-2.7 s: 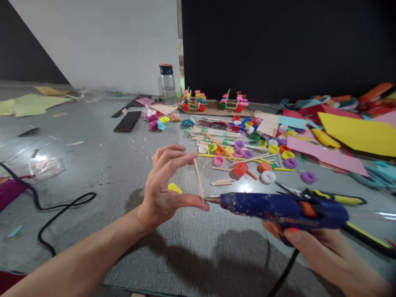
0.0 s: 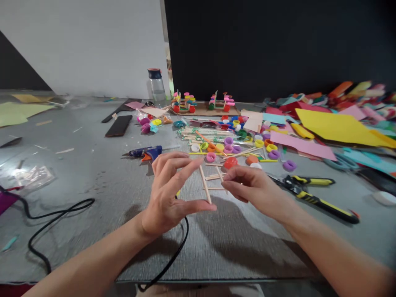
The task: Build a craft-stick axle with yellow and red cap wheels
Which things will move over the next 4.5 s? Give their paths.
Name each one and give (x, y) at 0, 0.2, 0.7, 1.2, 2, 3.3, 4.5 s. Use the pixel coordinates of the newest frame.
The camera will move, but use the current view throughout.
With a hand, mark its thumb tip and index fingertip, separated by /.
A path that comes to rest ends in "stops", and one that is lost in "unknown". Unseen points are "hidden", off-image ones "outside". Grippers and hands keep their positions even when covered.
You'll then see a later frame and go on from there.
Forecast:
short wooden stick: (205, 184) (211, 188) (214, 189) (215, 191) (215, 195) (219, 206) (220, 203)
short wooden stick: (222, 179) (225, 186) (220, 189) (218, 190) (218, 194) (222, 205) (223, 203)
left hand: (218, 213)/(208, 159) (222, 216)/(214, 164) (225, 216)/(220, 166) (225, 218)/(217, 169) (224, 221)/(217, 175) (227, 231)/(225, 182) (229, 230)/(227, 179)
right hand: (220, 182)/(225, 190) (223, 186)/(231, 194) (218, 190)/(229, 201) (216, 192)/(227, 203) (214, 201)/(226, 205) (222, 186)/(221, 190) (221, 184)/(220, 190)

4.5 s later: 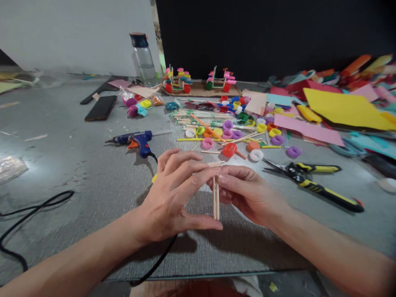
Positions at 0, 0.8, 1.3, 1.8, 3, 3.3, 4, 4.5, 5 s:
blue hot glue gun: (137, 139) (137, 139) (137, 139) (131, 131) (260, 132) (265, 136) (269, 143) stops
short wooden stick: (215, 198) (206, 183) (106, 109) (37, 91) (171, 161) (176, 157) (179, 159) stops
short wooden stick: (218, 198) (209, 183) (110, 105) (41, 86) (175, 160) (180, 155) (182, 159) stops
left hand: (225, 228)/(224, 170) (218, 210)/(210, 158) (151, 136)/(81, 59) (106, 121)/outside (195, 189)/(168, 125) (195, 181)/(178, 124) (196, 185)/(185, 125) (196, 188)/(186, 127) (196, 187)/(181, 129)
right hand: (216, 177)/(215, 183) (222, 159)/(214, 166) (159, 163)/(165, 159) (136, 137)/(142, 128) (253, 166)/(258, 171) (264, 166)/(254, 163) (271, 158)/(256, 162) (265, 159)/(249, 170) (265, 162)/(249, 177)

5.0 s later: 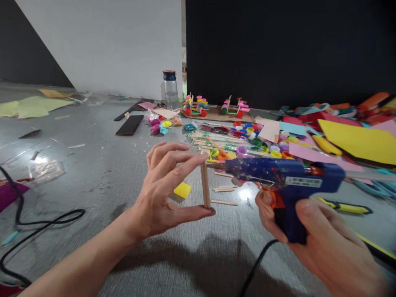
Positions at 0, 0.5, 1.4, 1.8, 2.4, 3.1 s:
short wooden stick: (204, 185) (203, 184) (203, 182) (201, 180) (200, 178) (199, 178)
short wooden stick: (207, 185) (206, 184) (206, 181) (204, 179) (203, 178) (202, 177)
left hand: (216, 211)/(210, 157) (216, 209)/(210, 156) (216, 207)/(211, 155) (216, 206)/(211, 153) (216, 206)/(208, 150) (215, 205)/(208, 149)
right hand: (288, 196)/(272, 209) (287, 199)/(273, 210) (286, 199)/(273, 217) (284, 201)/(270, 215) (284, 199)/(269, 218) (286, 201)/(272, 222)

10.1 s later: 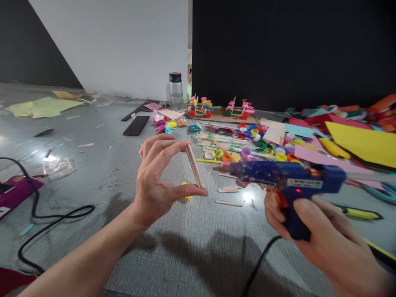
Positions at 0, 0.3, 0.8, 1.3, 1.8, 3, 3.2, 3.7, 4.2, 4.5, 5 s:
blue hot glue gun: (290, 179) (254, 162) (197, 159) (148, 156) stops
short wooden stick: (193, 167) (214, 200) (195, 192) (198, 181) (226, 204) (231, 209) (231, 209) (231, 211) (232, 213) (231, 212) (235, 221)
short wooden stick: (196, 166) (218, 199) (199, 191) (202, 180) (229, 203) (234, 209) (234, 209) (234, 210) (235, 212) (234, 212) (238, 221)
short wooden stick: (228, 204) (228, 204) (228, 204) (228, 204) hidden (237, 209) (238, 209) (236, 210) (237, 212) (236, 212) (241, 222)
left hand: (209, 190)/(195, 143) (231, 230)/(218, 171) (221, 221)/(195, 157) (220, 209)/(201, 155) (238, 232)/(228, 180) (243, 239)/(233, 186) (242, 236)/(234, 186) (240, 237)/(238, 187) (241, 243)/(241, 190) (240, 241)/(240, 190) (241, 244)/(246, 197)
right hand: (287, 198)/(275, 210) (260, 169)/(248, 183) unknown

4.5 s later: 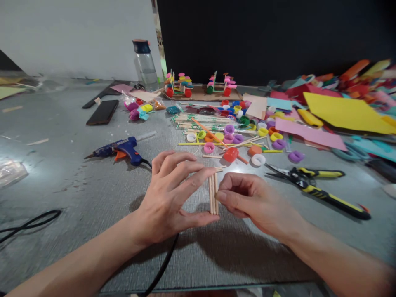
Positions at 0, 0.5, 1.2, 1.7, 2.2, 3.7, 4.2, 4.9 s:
short wooden stick: (211, 195) (215, 203) (216, 204) (216, 205) (205, 187) (208, 188) (211, 191) (211, 197)
short wooden stick: (214, 194) (218, 202) (219, 203) (219, 204) (208, 186) (210, 186) (213, 190) (211, 195)
short wooden stick: (217, 193) (221, 202) (222, 203) (222, 204) (210, 185) (211, 185) (214, 187) (212, 192)
left hand: (222, 220)/(219, 170) (223, 223)/(224, 177) (224, 226)/(222, 176) (225, 226)/(223, 179) (222, 212)/(203, 161) (196, 171)/(191, 181) (198, 177)/(192, 190) (205, 198)/(206, 190)
right hand: (213, 197)/(225, 203) (222, 180)/(221, 188) (223, 181)/(219, 183) (224, 184)/(220, 191) (216, 199)/(211, 205) (219, 195)/(224, 202) (225, 198)/(227, 206) (225, 192)/(226, 197)

